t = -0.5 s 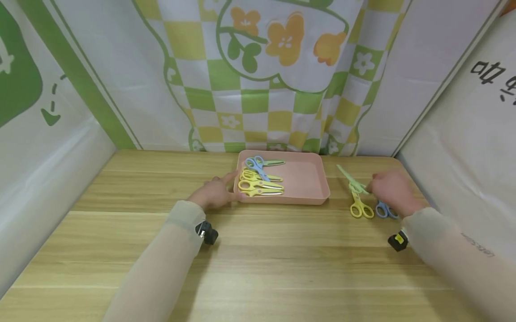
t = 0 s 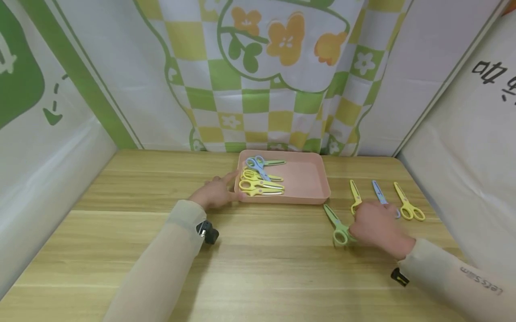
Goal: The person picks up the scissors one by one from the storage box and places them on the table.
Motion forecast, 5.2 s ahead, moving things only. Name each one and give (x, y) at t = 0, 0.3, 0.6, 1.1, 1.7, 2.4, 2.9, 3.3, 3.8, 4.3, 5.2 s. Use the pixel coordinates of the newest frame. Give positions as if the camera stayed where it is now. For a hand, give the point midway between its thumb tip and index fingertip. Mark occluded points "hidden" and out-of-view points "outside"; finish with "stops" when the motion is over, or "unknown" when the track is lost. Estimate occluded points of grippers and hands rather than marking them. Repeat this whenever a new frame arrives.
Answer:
blue scissors: (259, 168) (259, 168) (259, 168) (259, 168) (259, 168) (259, 168) (259, 168) (259, 168) (260, 170) (260, 176) (262, 181)

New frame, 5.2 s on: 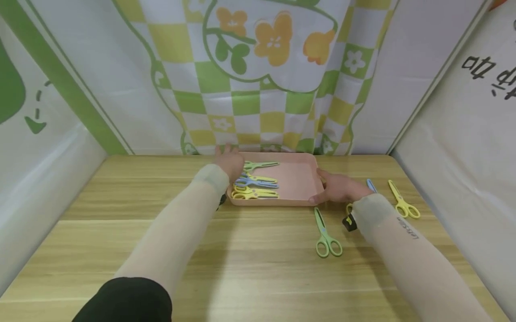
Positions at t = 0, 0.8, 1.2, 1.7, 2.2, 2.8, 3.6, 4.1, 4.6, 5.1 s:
blue scissors: (255, 183) (254, 183) (254, 183) (254, 183) (255, 185) (260, 183) (263, 221) (265, 233) (265, 235) (268, 232)
left hand: (232, 175) (233, 174) (234, 175) (233, 184) (231, 190) (241, 196) (244, 239) (248, 250) (251, 231) (251, 241)

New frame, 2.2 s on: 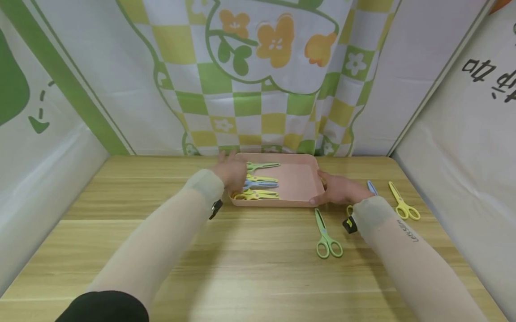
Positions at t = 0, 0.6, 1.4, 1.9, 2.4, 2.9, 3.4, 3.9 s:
blue scissors: (256, 185) (261, 184) (263, 221) (266, 233) (265, 235) (269, 232) (294, 236) (300, 235)
left hand: (232, 191) (242, 196) (245, 239) (248, 250) (252, 232) (251, 241) (280, 251) (288, 251)

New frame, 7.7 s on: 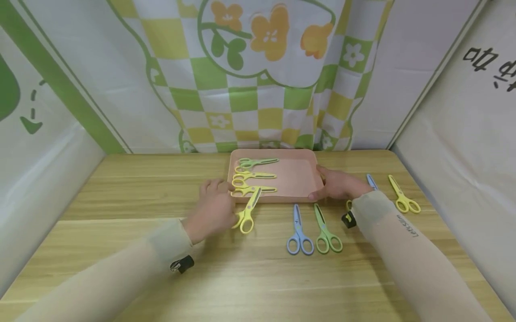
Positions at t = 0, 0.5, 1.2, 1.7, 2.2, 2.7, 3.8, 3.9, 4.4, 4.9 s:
yellow scissors: (248, 212) (252, 236) (258, 236) (268, 232) stops
left hand: (224, 215) (227, 237) (246, 242) (258, 233) (258, 235) (258, 236) (248, 195) (250, 190) (237, 185) (233, 187)

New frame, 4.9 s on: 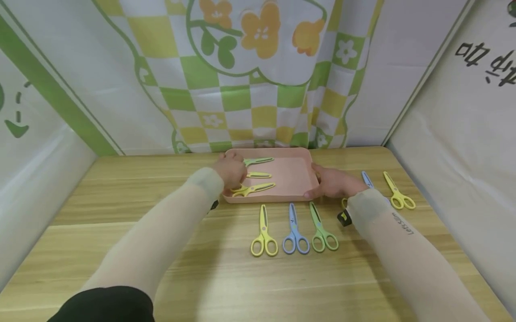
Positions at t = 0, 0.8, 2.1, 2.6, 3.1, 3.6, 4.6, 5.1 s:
yellow scissors: (251, 190) (249, 180) (232, 206) (231, 235) (228, 239) (231, 236) stops
left hand: (227, 187) (224, 186) (210, 212) (206, 238) (214, 239) (224, 240) (235, 185) (242, 191)

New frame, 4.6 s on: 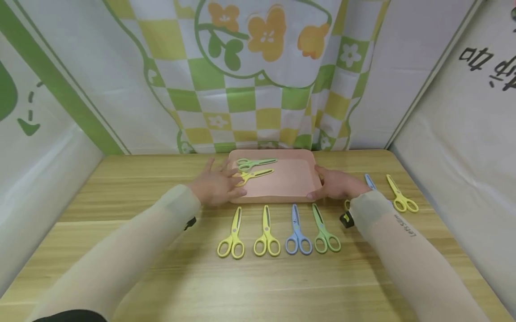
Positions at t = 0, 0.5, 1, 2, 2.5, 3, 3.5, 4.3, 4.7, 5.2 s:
yellow scissors: (251, 175) (252, 177) (253, 179) (253, 180) (252, 179) (241, 164) (208, 171) (214, 196) stops
left hand: (239, 186) (246, 192) (244, 175) (232, 180) (230, 177) (218, 169) (189, 176) (195, 199) (197, 194) (243, 174)

